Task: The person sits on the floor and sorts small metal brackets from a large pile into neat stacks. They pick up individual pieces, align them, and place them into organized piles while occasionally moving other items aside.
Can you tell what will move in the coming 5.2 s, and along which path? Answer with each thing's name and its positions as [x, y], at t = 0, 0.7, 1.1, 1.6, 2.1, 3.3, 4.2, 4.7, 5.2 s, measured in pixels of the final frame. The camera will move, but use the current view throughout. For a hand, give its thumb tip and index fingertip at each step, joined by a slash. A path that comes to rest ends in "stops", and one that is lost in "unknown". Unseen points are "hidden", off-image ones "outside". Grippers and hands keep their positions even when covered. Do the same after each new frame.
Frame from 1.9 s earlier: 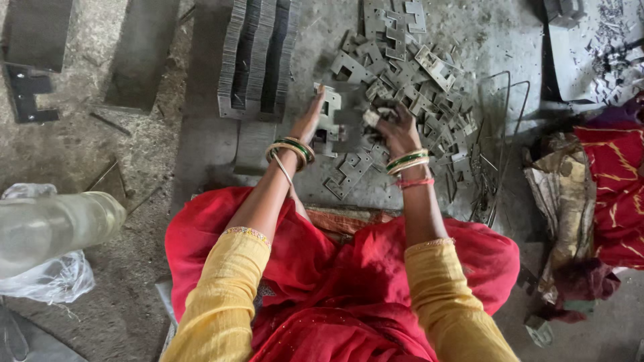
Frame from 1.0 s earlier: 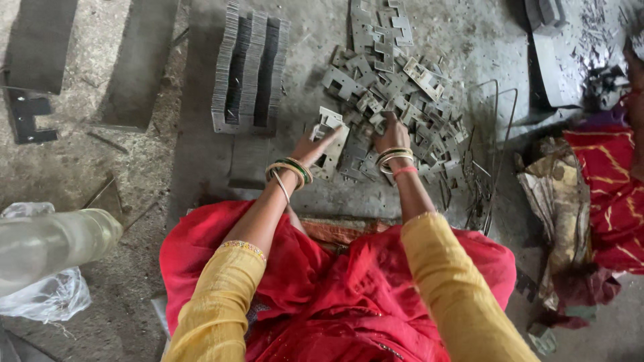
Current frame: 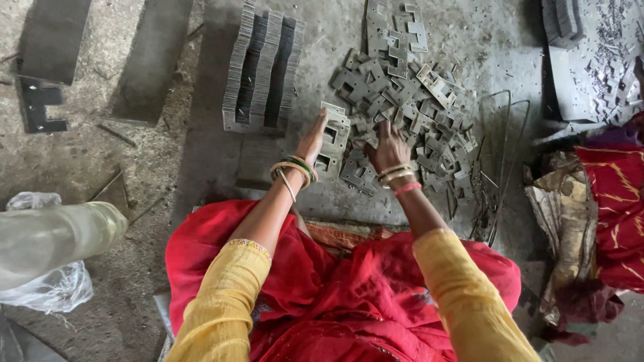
left hand: [323, 119]/[325, 108] [321, 121]/[319, 105] [311, 110]/[311, 106] [325, 117]/[344, 128] [317, 111]/[319, 107] [312, 108]/[316, 105] [315, 115]/[319, 108] [309, 114]/[313, 105] [319, 111]/[315, 108]
right hand: [364, 147]/[380, 130] [382, 156]/[395, 140] [376, 167]/[394, 165] [378, 123]/[380, 106] [372, 151]/[377, 152] [360, 146]/[374, 126] [363, 112]/[382, 77] [357, 162]/[365, 126] [379, 172]/[377, 155]

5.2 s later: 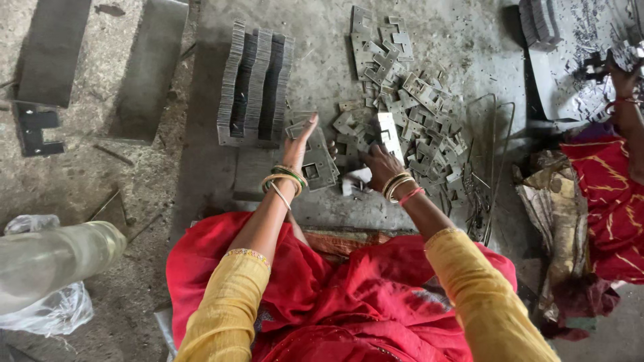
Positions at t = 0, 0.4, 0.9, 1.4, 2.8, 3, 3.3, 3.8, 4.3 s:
left hand: [310, 123]/[307, 120] [313, 127]/[315, 118] [324, 135]/[326, 128] [323, 129]/[328, 123] [316, 127]/[320, 124] [312, 126]/[317, 123] [316, 126]/[323, 121] [297, 131]/[323, 127] [317, 130]/[321, 124]
right hand: [373, 178]/[369, 162] [374, 155]/[369, 145] [348, 154]/[359, 146] [369, 150]/[372, 136] [378, 133]/[375, 122] [385, 137]/[390, 129] [389, 147]/[398, 138] [379, 143]/[377, 136] [372, 143]/[373, 131]

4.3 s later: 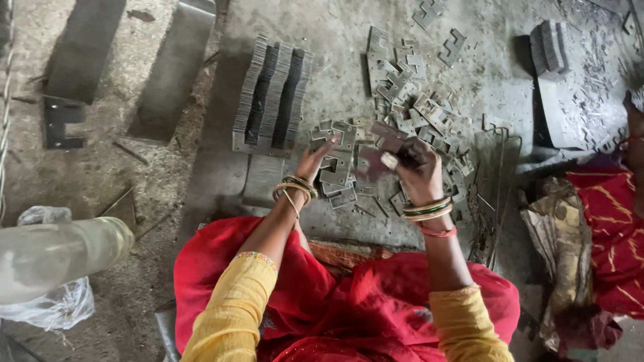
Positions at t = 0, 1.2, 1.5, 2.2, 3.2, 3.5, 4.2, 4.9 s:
bunch of notched metal plates: [336, 163] [334, 166] [332, 165] [326, 162] [324, 159] [330, 162] [284, 171] [289, 130]
left hand: [332, 142]/[335, 136] [329, 141]/[337, 133] [327, 139]/[320, 140] [314, 134]/[318, 131] [320, 134]/[308, 135] [338, 150]/[312, 141] [263, 180]/[277, 140] [271, 142]/[238, 92]
right hand: [387, 159]/[388, 147] [362, 152]/[372, 136] [356, 172]/[363, 158] [359, 182]/[362, 166] [385, 150]/[387, 147] [372, 152]/[372, 132] [291, 186]/[295, 161] [301, 145]/[336, 113]

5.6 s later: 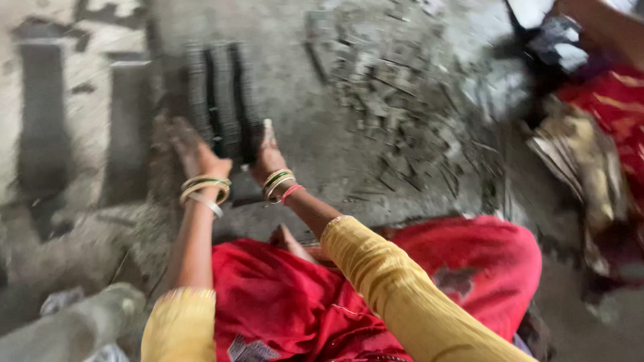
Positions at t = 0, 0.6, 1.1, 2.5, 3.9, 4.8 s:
left hand: [231, 156]/[182, 120] [349, 175]/[327, 157] [335, 169]/[326, 159] [324, 148]/[327, 150] [332, 152]/[343, 160] [326, 144]/[342, 148]
right hand: [251, 162]/[275, 122] [402, 138]/[423, 133] [453, 108]/[455, 106] [378, 172]/[389, 168] [395, 162]/[390, 153] [429, 141]/[435, 137]

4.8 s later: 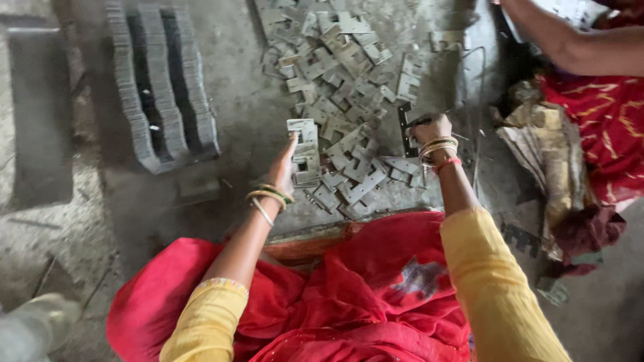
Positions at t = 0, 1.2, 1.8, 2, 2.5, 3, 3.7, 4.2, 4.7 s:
second bunch of notched metal plates: [304, 153] [305, 156] [304, 155] [303, 157] [304, 153] [301, 158] [299, 165] [300, 160] [302, 166]
left hand: [291, 135]/[311, 137] [294, 136]/[309, 135] [297, 140]/[311, 138] [291, 140]/[312, 141] [283, 132]/[307, 140] [291, 137]/[303, 135] [276, 136]/[298, 142] [286, 139]/[292, 134] [280, 132]/[307, 143]
right hand: [407, 129]/[414, 123] [404, 149]/[401, 140] [376, 170]/[364, 149] [364, 168]/[344, 153] [348, 155]/[340, 138] [366, 178]/[355, 165] [365, 199]/[352, 184] [366, 196]/[354, 187] [342, 146]/[333, 130]

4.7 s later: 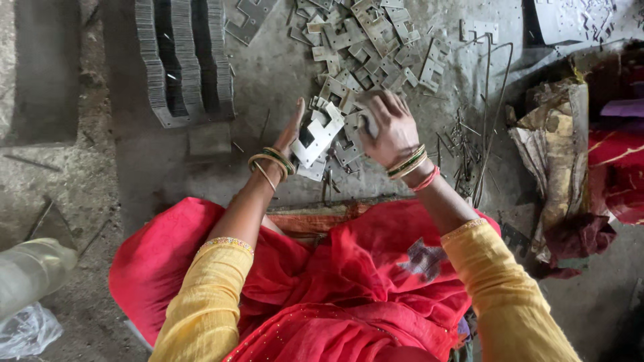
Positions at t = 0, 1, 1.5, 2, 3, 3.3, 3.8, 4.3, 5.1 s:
second bunch of notched metal plates: [317, 139] [303, 117] [302, 118] [303, 120] [310, 122] [315, 126] [318, 128] [308, 124] [269, 90]
thin metal scrap strips: hidden [329, 190] [312, 187] [412, 136] hidden hidden hidden hidden hidden
left hand: [301, 100]/[325, 117] [290, 89]/[313, 105] [290, 88]/[310, 96] [291, 93]/[308, 103] [315, 112]/[304, 112] [319, 114]/[318, 110] [300, 100]/[311, 102] [293, 98]/[297, 97] [221, 71]/[259, 58]
right hand: [366, 123]/[360, 105] [351, 187]/[340, 174] [325, 205]/[307, 191] [411, 144]/[403, 137] [378, 129]/[382, 107] [374, 150]/[357, 134] [376, 141]/[362, 119] [364, 164]/[359, 148] [270, 145]/[264, 131]

